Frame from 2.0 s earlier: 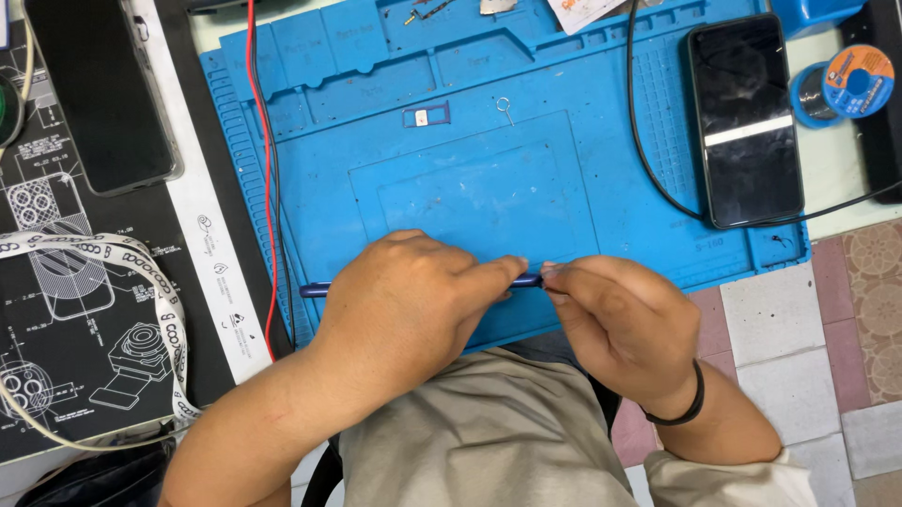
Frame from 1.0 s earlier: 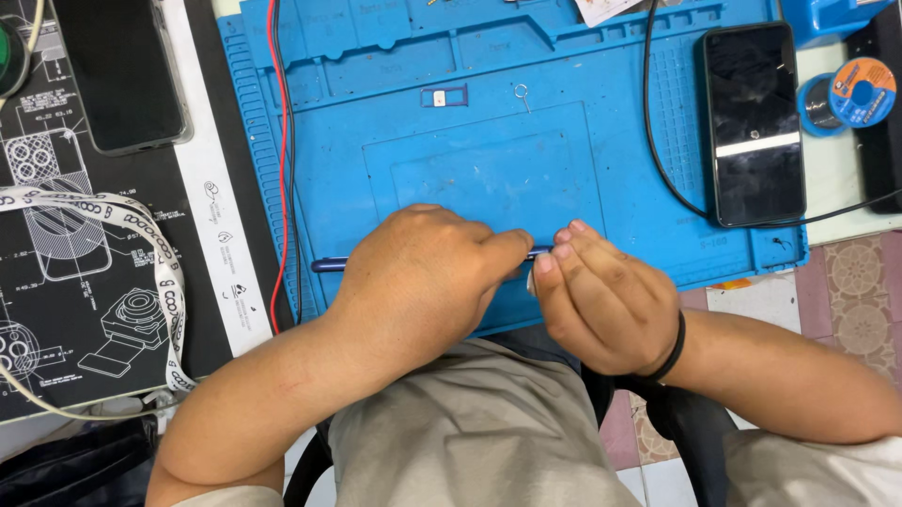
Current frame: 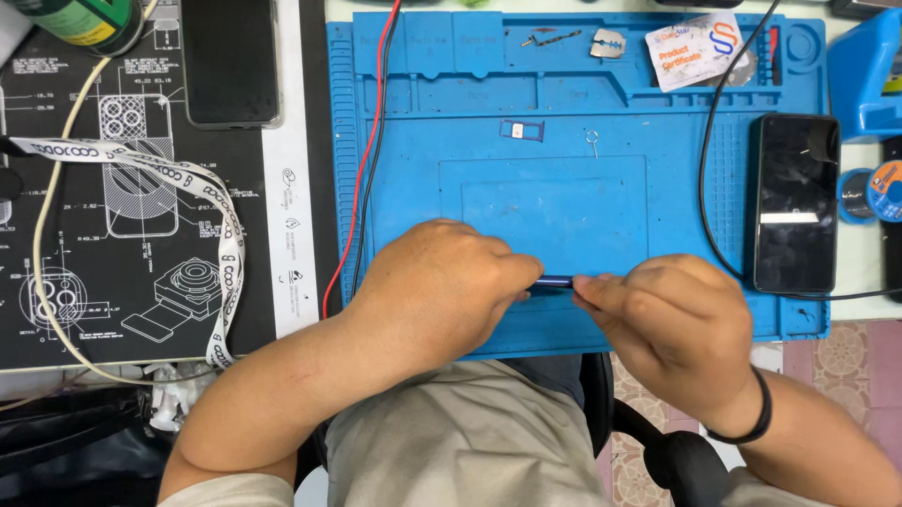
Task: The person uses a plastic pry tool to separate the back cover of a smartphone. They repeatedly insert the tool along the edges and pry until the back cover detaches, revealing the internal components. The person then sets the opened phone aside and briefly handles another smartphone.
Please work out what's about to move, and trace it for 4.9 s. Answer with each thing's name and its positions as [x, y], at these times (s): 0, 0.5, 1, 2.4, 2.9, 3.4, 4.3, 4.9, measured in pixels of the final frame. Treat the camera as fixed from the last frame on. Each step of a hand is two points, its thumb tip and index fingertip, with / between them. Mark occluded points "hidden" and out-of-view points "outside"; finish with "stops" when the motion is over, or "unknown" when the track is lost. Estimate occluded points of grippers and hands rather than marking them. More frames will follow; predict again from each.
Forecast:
black-screen Samsung phone body: [543, 286] [548, 289] [552, 279] [483, 256] [479, 185] [474, 210] [503, 236] [500, 246]
blue phone back cover: [543, 282] [548, 285] [552, 276] [483, 252] hidden hidden hidden hidden
white plastic pry pick: [571, 308] [565, 311] [534, 303] [658, 212] stops
left hand: [518, 294]/[504, 296] [513, 295]/[505, 298] [520, 287]/[512, 291] [477, 279]/[478, 252] [475, 208]/[437, 153] [495, 235]/[470, 170] [516, 259]/[505, 182] [510, 264]/[506, 191]
right hand: [575, 300]/[585, 289] [567, 291]/[566, 293] [536, 289]/[539, 287] [582, 287]/[585, 267] [528, 276]/[536, 228] [532, 286]/[526, 255] [551, 251]/[558, 126] [571, 201]/[565, 146]

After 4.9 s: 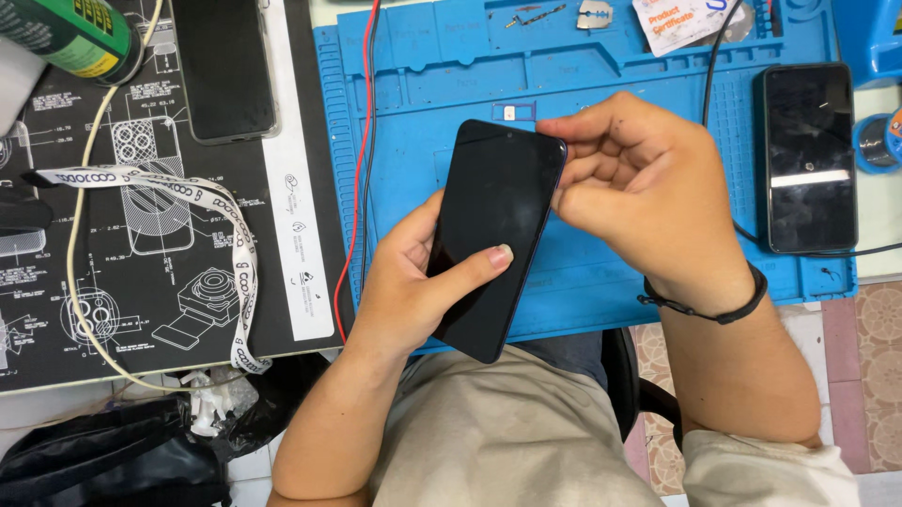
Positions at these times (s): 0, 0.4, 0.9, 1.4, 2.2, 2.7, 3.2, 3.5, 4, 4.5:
black-screen Samsung phone body: [493, 239] [497, 250] [492, 191] [483, 210] [463, 224] [455, 230] [425, 236] [437, 235] [504, 224] [487, 231]
blue phone back cover: hidden hidden [459, 193] [484, 214] [479, 236] [482, 249] [462, 265] hidden hidden hidden
left hand: [504, 257]/[497, 184] [502, 265]/[503, 199] [492, 261]/[477, 171] [516, 363]/[479, 192] [505, 377]/[469, 195] [454, 275]/[421, 169] [421, 240]/[413, 194] [420, 245]/[416, 212] [404, 264]/[402, 247] [409, 259]/[410, 248]
right hand: [562, 189]/[552, 133] [574, 167]/[561, 151] [478, 325]/[508, 184] [516, 332]/[493, 216] [514, 350]/[476, 234] [508, 346]/[504, 216] [503, 343]/[519, 208] [508, 335]/[522, 204] [529, 328]/[536, 200] [533, 334]/[537, 208]

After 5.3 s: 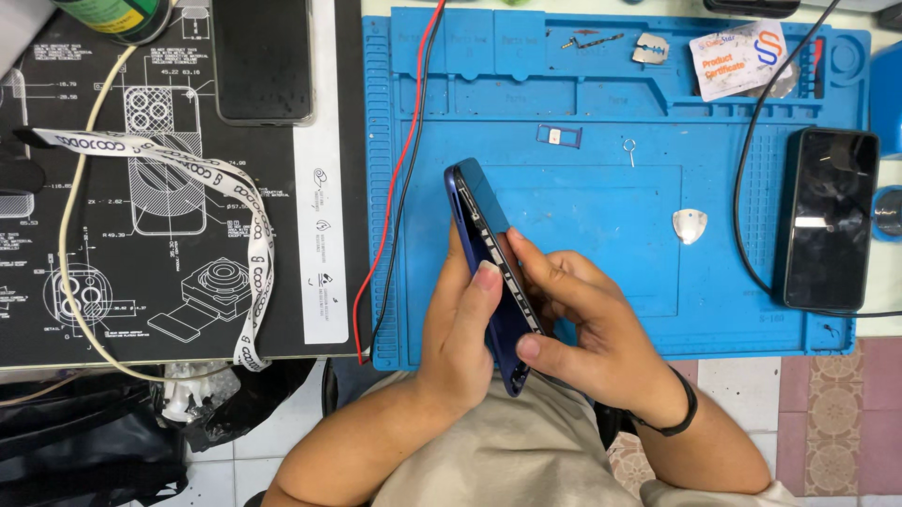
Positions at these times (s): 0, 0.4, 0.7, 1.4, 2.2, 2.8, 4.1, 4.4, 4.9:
black-screen Samsung phone body: [496, 256] [536, 254] [580, 234] [596, 226] [597, 251] stops
blue phone back cover: [483, 282] [486, 275] [486, 271] [440, 246] [441, 257] [486, 266] [505, 274] [491, 274] [548, 192]
left hand: [484, 271]/[481, 199] [481, 262]/[477, 193] [480, 253]/[475, 192] [437, 239]/[437, 182] [440, 258]/[431, 191] [513, 307]/[457, 202] [540, 353]/[486, 218] [519, 320]/[448, 206] [519, 265]/[455, 158]
right hand: [520, 348]/[518, 238] [567, 332]/[542, 242] [626, 288]/[559, 248] [634, 290]/[641, 250] [525, 332]/[513, 309] [513, 232]/[549, 155] [520, 252]/[524, 183] [519, 269]/[519, 228] [599, 206]/[591, 199]

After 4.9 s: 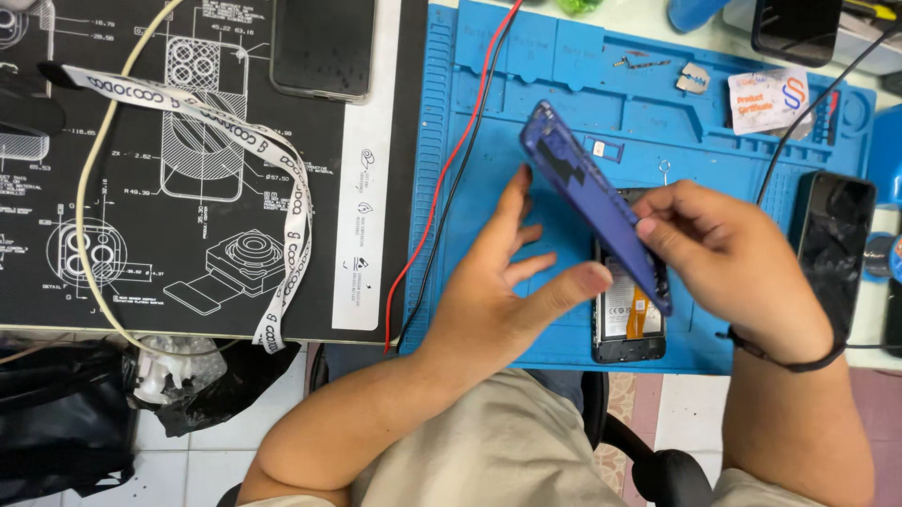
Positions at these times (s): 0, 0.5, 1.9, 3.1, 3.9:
blue phone back cover: [596, 207] [559, 83] [546, 69] stops
smartphone in dark green case: [832, 253] [832, 253] [871, 234] outside outside
left hand: [589, 275]/[516, 165] [442, 199]/[400, 148] [516, 356]/[521, 313] [503, 350]/[498, 309] [510, 353]/[506, 309]
right hand: [642, 225]/[633, 217] [636, 63]/[633, 60] [808, 254]/outside [841, 265]/outside [830, 266]/outside

